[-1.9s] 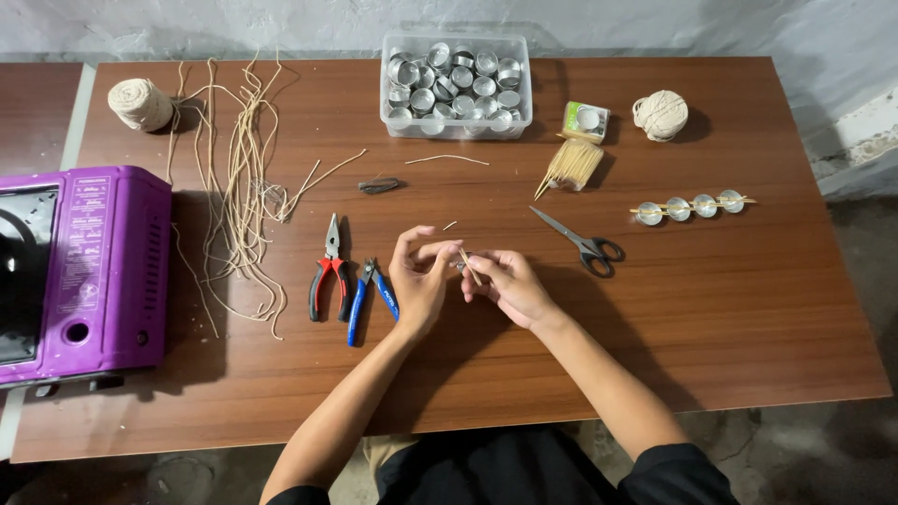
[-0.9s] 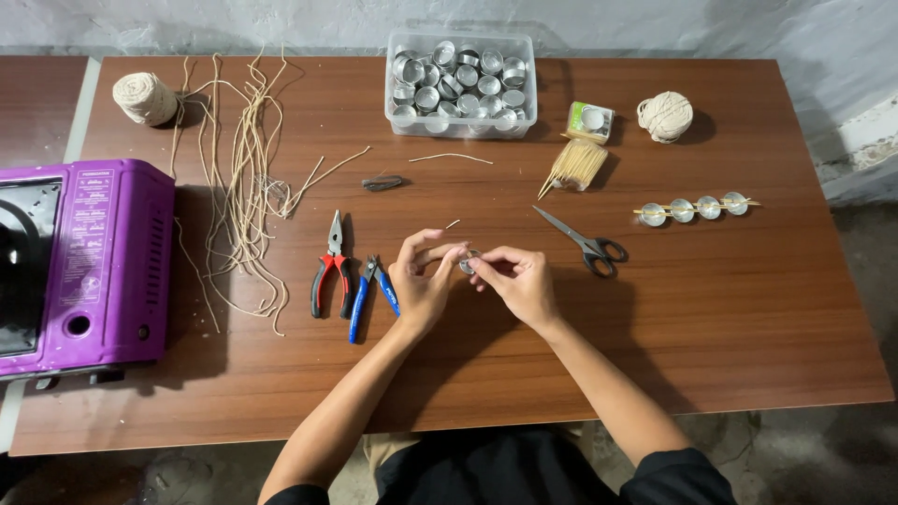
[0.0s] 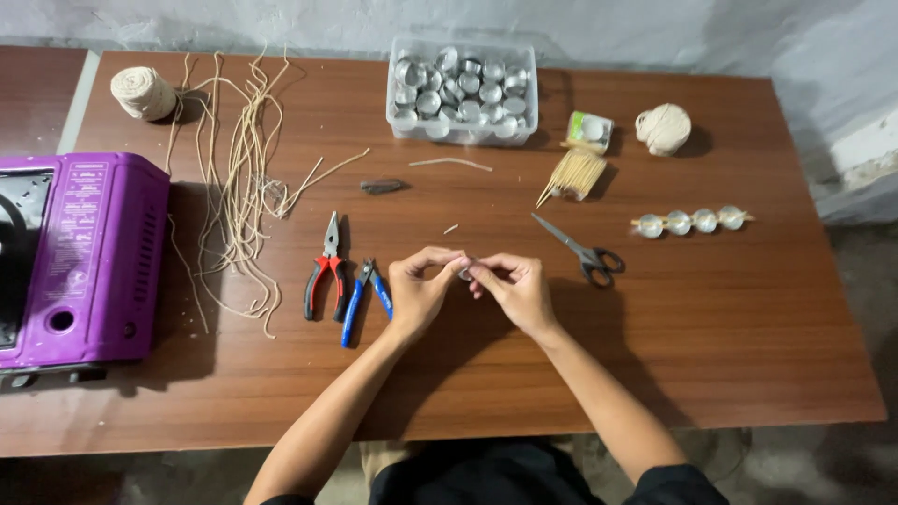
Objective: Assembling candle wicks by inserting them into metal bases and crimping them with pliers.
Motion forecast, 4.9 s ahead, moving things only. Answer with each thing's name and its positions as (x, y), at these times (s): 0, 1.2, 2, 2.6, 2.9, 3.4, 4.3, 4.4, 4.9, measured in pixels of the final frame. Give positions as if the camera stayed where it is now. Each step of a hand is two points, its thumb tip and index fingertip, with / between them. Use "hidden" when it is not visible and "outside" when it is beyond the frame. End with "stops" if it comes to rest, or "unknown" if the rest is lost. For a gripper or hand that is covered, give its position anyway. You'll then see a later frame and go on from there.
left hand: (473, 261)/(464, 253) (475, 273)/(471, 261) (478, 267)/(475, 259) (474, 268)/(468, 265) (471, 266)/(468, 264) (462, 267)/(458, 262) (458, 264)/(450, 279) (472, 271)/(469, 272) (472, 263)/(450, 257)
right hand: (469, 267)/(466, 267) (481, 266)/(475, 257) (479, 266)/(471, 262) (480, 270)/(471, 269) (481, 271)/(473, 269) (477, 274)/(471, 277) (479, 281)/(479, 275) (484, 269)/(482, 265) (492, 261)/(480, 266)

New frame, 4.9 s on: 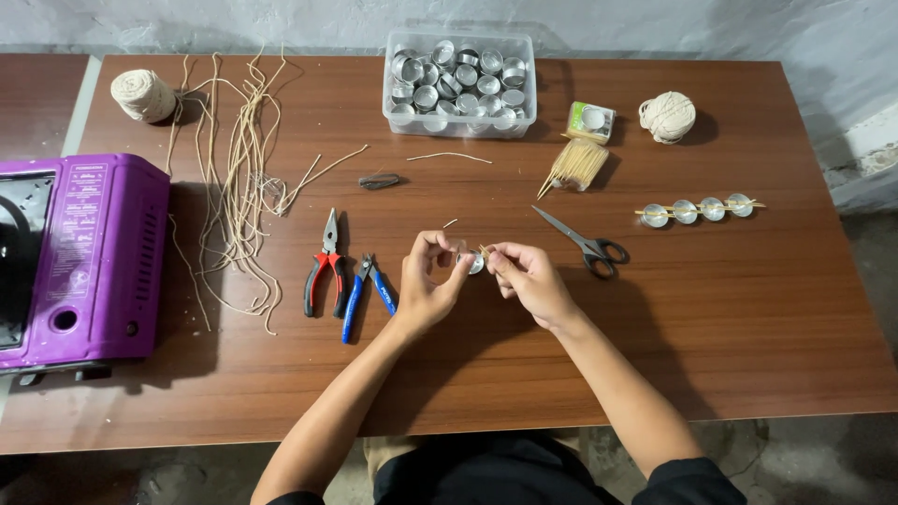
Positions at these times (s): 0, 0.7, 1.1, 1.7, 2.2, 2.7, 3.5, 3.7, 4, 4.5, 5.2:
pair of wooden toothpicks: (485, 255) (475, 283) (483, 263) (487, 255) (473, 282) (480, 257) (481, 254) (479, 255) (482, 255) (480, 259) (475, 289)
left hand: (470, 256)/(447, 250) (468, 281)/(458, 264) (470, 274)/(467, 273) (470, 258)/(447, 253) (472, 281)/(463, 266) (470, 271)/(458, 273) (480, 265)/(475, 260) (474, 260)/(469, 258) (473, 257)/(473, 259) (473, 261)/(473, 256) (474, 283)/(473, 282)
right hand: (491, 254)/(480, 259) (482, 285)/(482, 286) (484, 262)/(478, 267) (492, 256)/(489, 275) (482, 285)/(483, 287) (486, 256)/(478, 259) (491, 254)/(485, 253) (487, 254)/(481, 254) (491, 258)/(483, 266) (485, 259)/(480, 270) (475, 286)/(476, 299)

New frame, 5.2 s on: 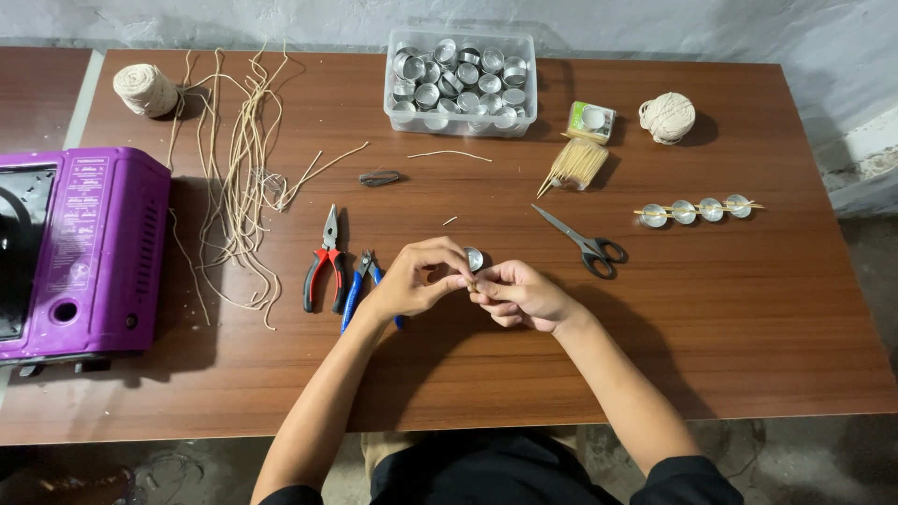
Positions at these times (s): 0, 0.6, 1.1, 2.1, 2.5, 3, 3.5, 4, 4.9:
red-handled needle-nose pliers: (328, 255) (328, 255) (328, 255) (328, 255) (328, 255) (328, 259) (383, 210) (481, 233) (504, 250)
pair of wooden toothpicks: (474, 285) (472, 268) (474, 262) (480, 262) (477, 258) (488, 248) (497, 242) (499, 241) (498, 280)
left hand: (473, 279)/(473, 278) (469, 262)/(469, 264) (470, 256)/(470, 255) (475, 262)/(476, 259) (469, 253)/(469, 250) (351, 263)/(305, 257) (389, 217)/(396, 184) (500, 237)/(502, 235) (517, 276)/(521, 277)
right hand: (474, 282)/(476, 295) (472, 269)/(467, 273) (473, 266)/(475, 261) (482, 258)/(479, 268) (476, 263)/(475, 259) (488, 251)/(489, 248) (496, 246)/(497, 242) (497, 241)/(503, 239) (468, 261)/(480, 235)

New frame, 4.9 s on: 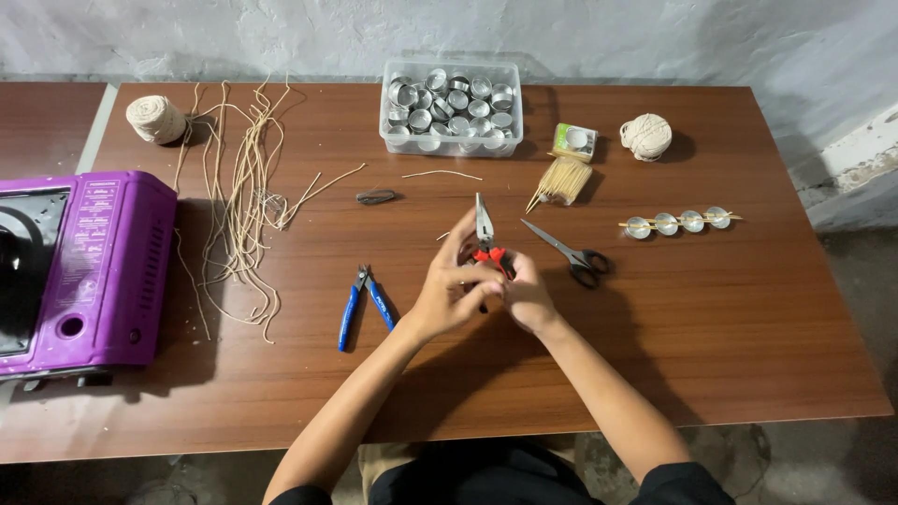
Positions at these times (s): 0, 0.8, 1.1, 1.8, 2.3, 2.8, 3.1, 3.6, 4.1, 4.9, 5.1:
red-handled needle-nose pliers: (490, 257) (508, 248) (497, 256) (495, 257) stops
pair of wooden toothpicks: (484, 285) (447, 235) (448, 234) (446, 234) (448, 234) (447, 235) (447, 234) (451, 234) (455, 227) stops
left hand: (502, 281)/(506, 282) (450, 234)/(454, 227) (450, 234)/(454, 225) (452, 235)/(455, 228) (455, 234)/(458, 229) (455, 234)/(456, 231) (452, 233)/(453, 229) (455, 237)/(455, 230) (448, 235)/(452, 230) stops
right hand: (458, 271)/(470, 247) (501, 251)/(499, 239) (492, 265)/(491, 252) (495, 272)/(499, 248) (509, 275)/(501, 252) (488, 271)/(486, 248) (499, 273)/(492, 252) (499, 277)/(500, 260) (501, 269)/(499, 248) (503, 271)/(501, 247) (498, 277)/(500, 252)

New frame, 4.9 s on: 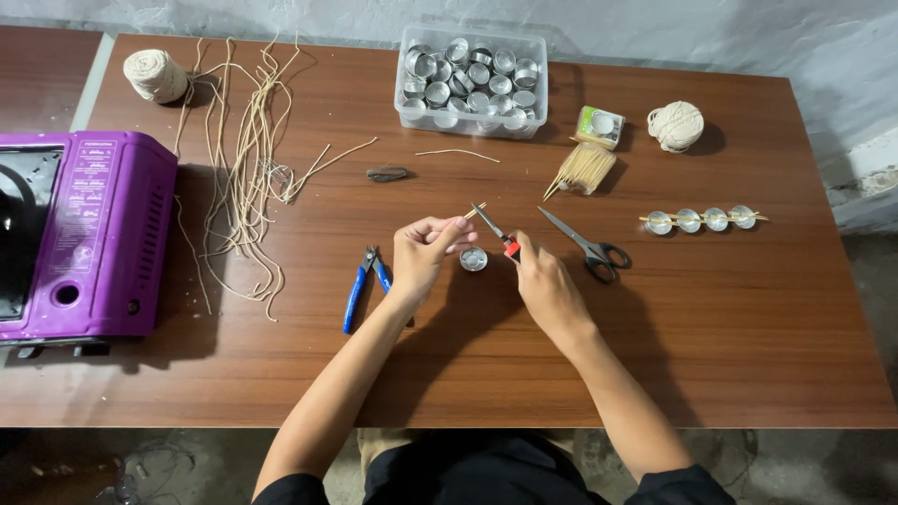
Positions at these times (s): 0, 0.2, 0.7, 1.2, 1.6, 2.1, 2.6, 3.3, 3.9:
pair of wooden toothpicks: (470, 213) (470, 212) (472, 212) (451, 202) (455, 209) (464, 213) (453, 218) stops
left hand: (465, 220)/(465, 223) (464, 219)/(465, 220) (466, 218)/(467, 219) (446, 207)/(444, 202) (459, 216)/(449, 204) (467, 222)/(457, 210) (462, 218)/(455, 210) stops
right hand: (518, 260)/(517, 235) (512, 266)/(516, 240) (503, 260)/(505, 230) (502, 258)/(507, 234) (500, 257)/(510, 248) (503, 256)/(510, 240) (507, 264)/(504, 239) stops

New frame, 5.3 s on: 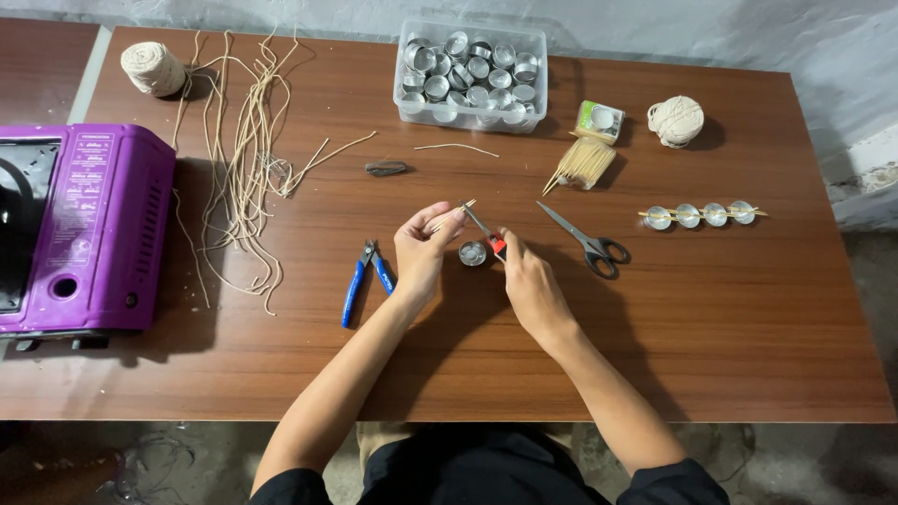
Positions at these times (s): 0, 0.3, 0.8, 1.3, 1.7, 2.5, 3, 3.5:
red-handled needle-nose pliers: (498, 245) (498, 246) (496, 246) (497, 246) (499, 246) (514, 233) (483, 247) (336, 274)
pair of wooden toothpicks: (455, 213) (456, 212) (454, 212) (455, 211) (453, 212) (420, 216) (418, 234) (418, 234)
left hand: (463, 216)/(450, 206) (464, 216)/(450, 205) (464, 216)/(449, 206) (464, 217)/(449, 206) (464, 215)/(449, 205) (424, 217)/(415, 212) (464, 278)/(440, 248) (359, 311)/(337, 280)
right hand: (499, 257)/(502, 235) (493, 259)/(504, 239) (493, 258)/(503, 238) (496, 258)/(504, 236) (497, 259)/(506, 237) (503, 236)/(509, 245) (487, 238)/(469, 245) (410, 280)/(408, 263)

